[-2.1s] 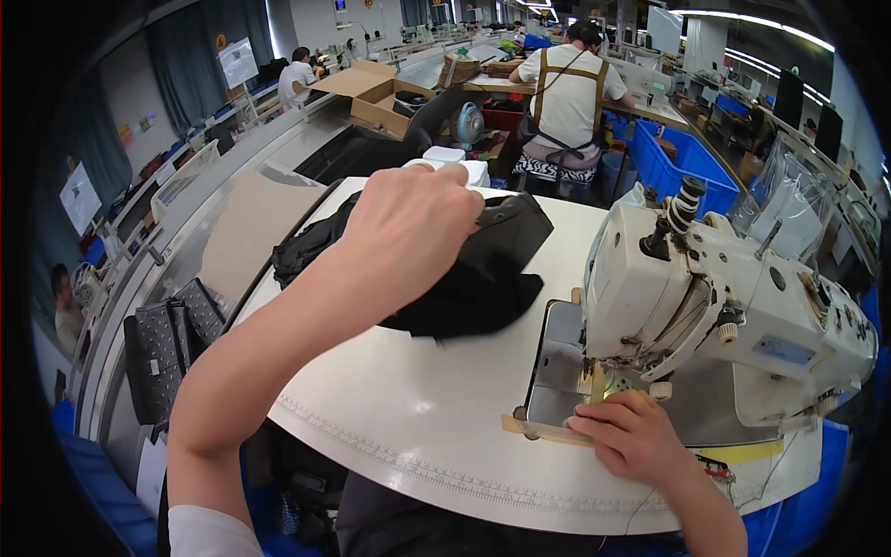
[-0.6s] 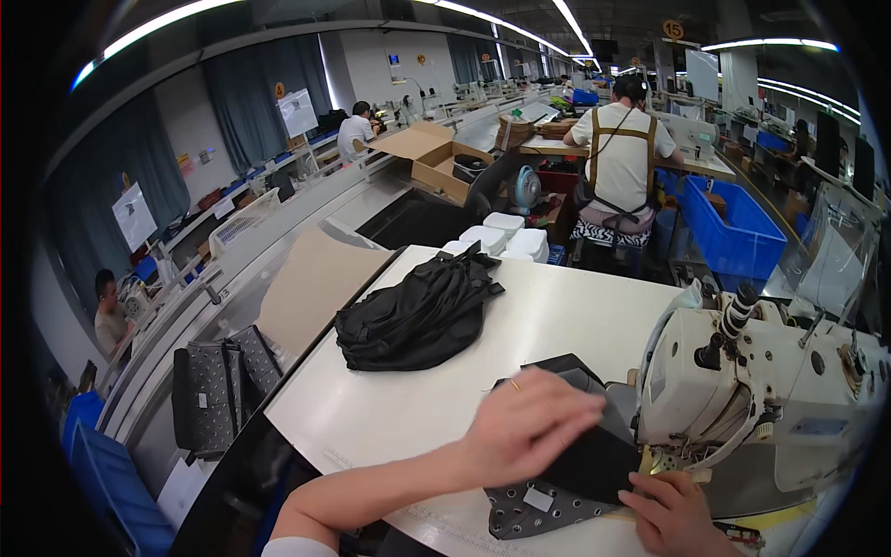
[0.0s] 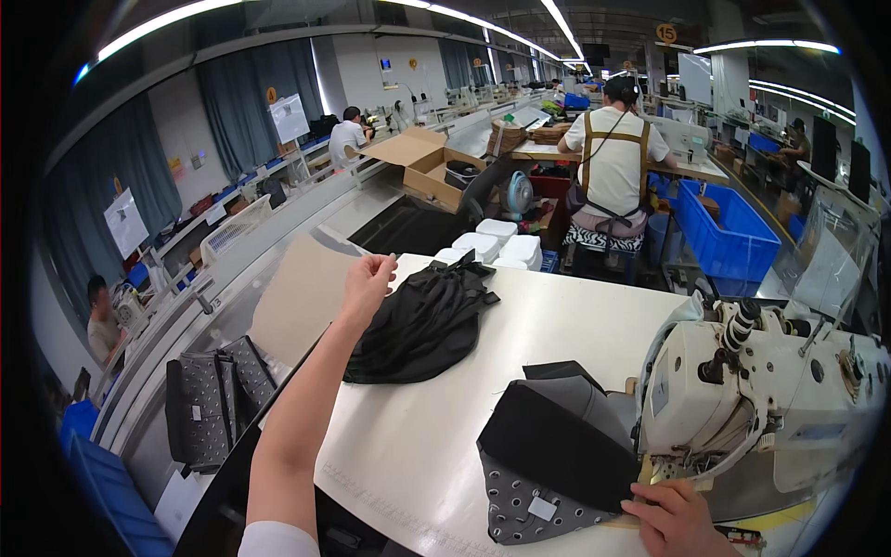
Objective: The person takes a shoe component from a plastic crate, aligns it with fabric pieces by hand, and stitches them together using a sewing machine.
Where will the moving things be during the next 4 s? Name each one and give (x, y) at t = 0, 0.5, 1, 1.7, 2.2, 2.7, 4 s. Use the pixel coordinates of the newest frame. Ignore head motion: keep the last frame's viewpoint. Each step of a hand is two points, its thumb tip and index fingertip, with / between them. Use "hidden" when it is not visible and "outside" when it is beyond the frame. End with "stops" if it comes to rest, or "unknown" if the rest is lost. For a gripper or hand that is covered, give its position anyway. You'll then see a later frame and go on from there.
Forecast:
grey patterned fabric panel with black band: (554, 453) (529, 453) (552, 459) stops
black fabric lining piece: hidden (344, 253) (360, 345) outside outside outside outside
left hand: (394, 253)/(393, 258) (334, 242)/(343, 235) (377, 554)/(389, 537) outside outside outside/(443, 550) outside
right hand: (646, 520)/(631, 505) (615, 520)/(607, 504) outside outside/(484, 556) outside outside outside

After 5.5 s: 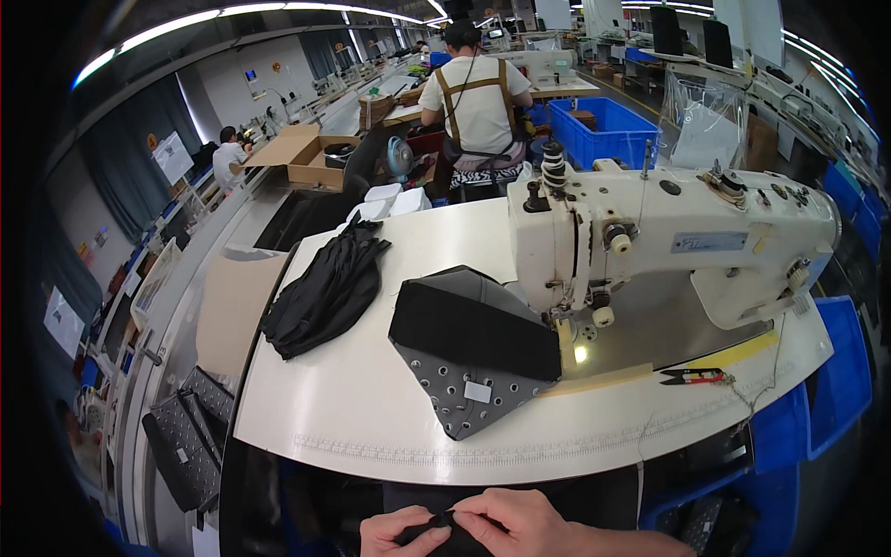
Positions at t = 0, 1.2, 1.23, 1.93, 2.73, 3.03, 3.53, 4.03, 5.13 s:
grey patterned fabric panel with black band: (471, 348) (495, 411) (495, 411) (501, 410) (497, 408) stops
black fabric lining piece: (445, 536) (427, 321) (425, 320) (426, 320) (445, 316) (449, 308) stops
left hand: (437, 531)/(432, 516) (508, 385)/(537, 363) (505, 386)/(536, 364) (516, 385)/(543, 365) (525, 375)/(545, 355) (526, 365)/(544, 347) (524, 363)/(541, 343) (527, 369)/(541, 351) (528, 359)/(541, 344)
right hand: (470, 517)/(465, 502) (567, 425)/(548, 401) (567, 425)/(547, 401) (569, 422)/(553, 397) (570, 395)/(559, 380) (568, 388)/(560, 372) (569, 384)/(561, 368) (582, 376)/(563, 351) (577, 369)/(563, 346)

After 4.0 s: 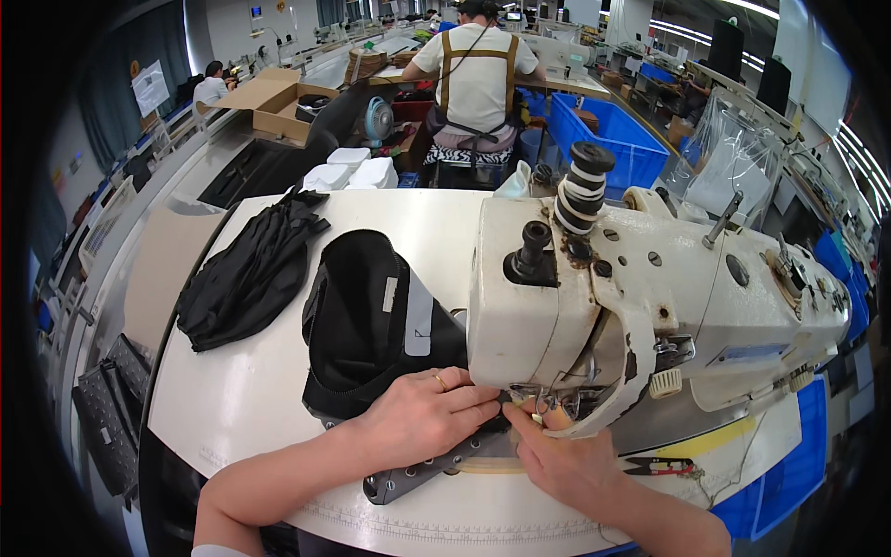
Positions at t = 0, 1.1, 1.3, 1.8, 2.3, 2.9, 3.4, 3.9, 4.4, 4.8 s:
grey patterned fabric panel with black band: (425, 468) (424, 461) (421, 460) (418, 461) (415, 466) (420, 460) (416, 459) (419, 445) stops
black fabric lining piece: (379, 327) (383, 320) (383, 318) (379, 321) (380, 320) (388, 314) (381, 317) (385, 307) (390, 304) (382, 310)
left hand: (467, 427)/(489, 408) (471, 412)/(490, 396) (470, 412)/(491, 396) (469, 413)/(487, 396) (473, 416)/(491, 398) (475, 412)/(493, 396) (472, 410)/(491, 393) (471, 401)/(492, 386) (481, 399)/(498, 381) (473, 401)/(485, 387)
right hand: (533, 439)/(516, 409) (529, 430)/(517, 401) (530, 432)/(517, 404) (619, 458)/(606, 453) (846, 308)/(838, 303) (828, 353)/(821, 344) (842, 366)/(845, 343) (600, 510)/(597, 496) (601, 510)/(595, 491) (600, 507)/(594, 489)

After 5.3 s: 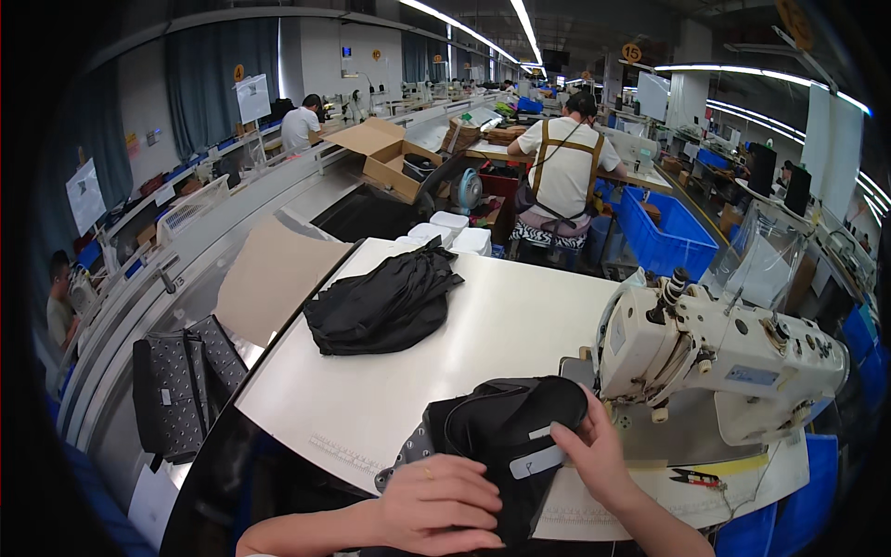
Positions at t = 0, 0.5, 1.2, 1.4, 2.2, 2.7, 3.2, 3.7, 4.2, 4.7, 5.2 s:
grey patterned fabric panel with black band: (418, 448) (458, 429) (467, 431) (465, 438) (446, 447) (475, 500) (400, 542) (471, 412) (521, 424) stops
black fabric lining piece: (504, 439) (487, 499) (489, 520) (492, 534) (501, 550) (464, 525) (386, 554) (456, 392) (490, 408) (490, 406) (496, 400)
left hand: (493, 537)/(484, 504) (415, 507)/(444, 490) (465, 497)/(473, 475) (466, 510)/(484, 494) (469, 534)/(477, 518) (445, 477)/(427, 471) (381, 547)/(373, 521) (542, 455)/(554, 431) (561, 463)/(567, 441) (555, 453)/(563, 431) (555, 438)/(566, 425)
right hand: (555, 441)/(574, 397) (551, 524)/(550, 493) outside/(557, 511) (544, 528)/(544, 485) (476, 410)/(487, 378) (463, 474)/(462, 460) outside/(422, 541) (540, 429)/(527, 436) (594, 449)/(600, 450) (583, 482)/(576, 466) (583, 483)/(571, 462)

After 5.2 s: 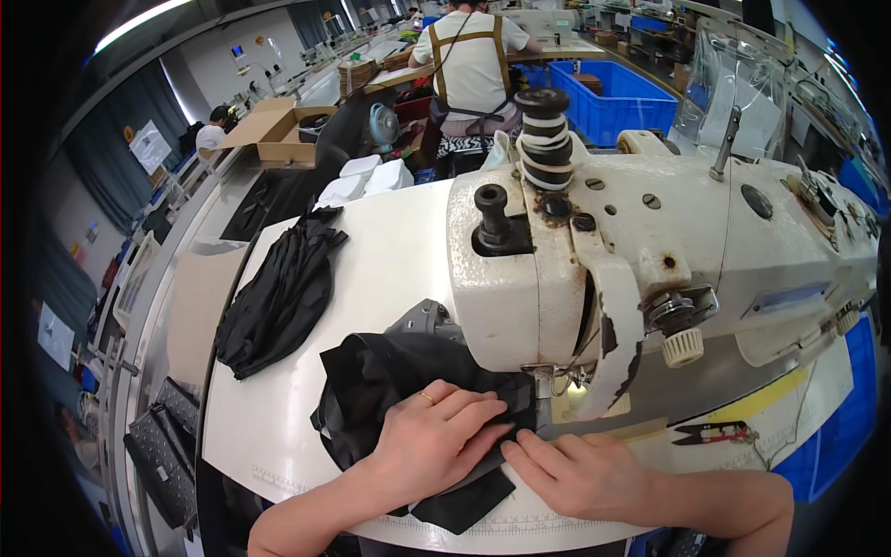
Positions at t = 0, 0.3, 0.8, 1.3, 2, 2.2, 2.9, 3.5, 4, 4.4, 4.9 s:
grey patterned fabric panel with black band: (445, 411) (445, 409) (446, 408) (453, 397) (458, 395) (460, 452) (472, 462) (467, 465) (476, 447) (475, 441) (479, 434)
black fabric lining piece: (393, 390) (389, 387) (384, 388) (391, 376) (392, 373) (393, 372) (385, 397) (390, 368) (398, 357) (400, 349) (399, 344)
left hand: (489, 421)/(498, 402) (485, 436)/(507, 407) (498, 433)/(512, 408) (514, 409)/(527, 389) (515, 402)/(526, 385) (515, 403)/(523, 392) (505, 395)/(508, 382) (516, 411)/(535, 393) (520, 394)/(530, 378) (519, 385)/(527, 370) (521, 381)/(529, 368)
right hand: (548, 469)/(522, 448) (544, 470)/(524, 445) (542, 471)/(526, 448) (551, 442)/(548, 417) (551, 442)/(547, 416) (551, 446)/(548, 418) (550, 448)/(550, 429) (575, 428)/(565, 411) (578, 415)/(555, 386) (572, 424)/(548, 397) (573, 418)/(555, 397)

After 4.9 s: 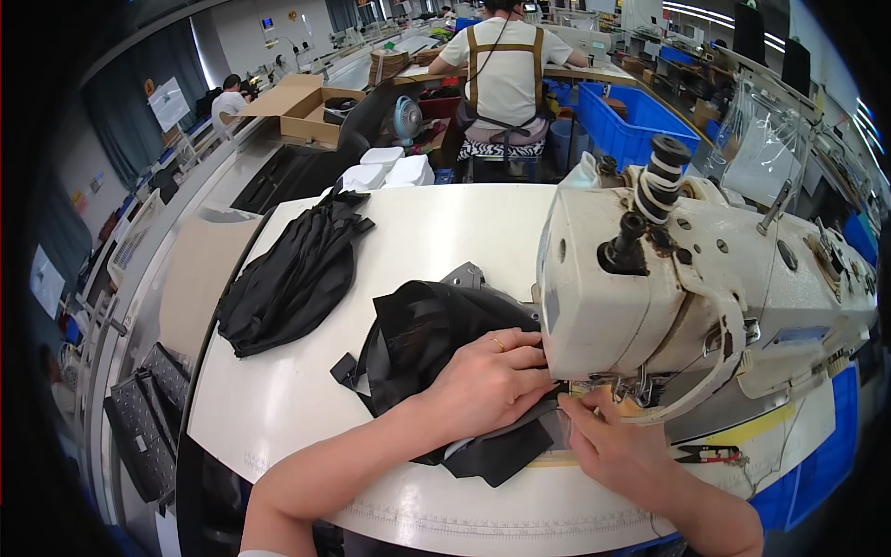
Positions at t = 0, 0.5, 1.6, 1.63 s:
grey patterned fabric panel with black band: (494, 439) (501, 439) (720, 502) (762, 483)
black fabric lining piece: (425, 341) (425, 351) outside outside
left hand: (542, 390)/(552, 379) (536, 382)/(536, 360) outside outside
right hand: (585, 430)/(572, 409) (583, 422)/(572, 414) (761, 550)/(763, 527) (781, 553)/(786, 529)

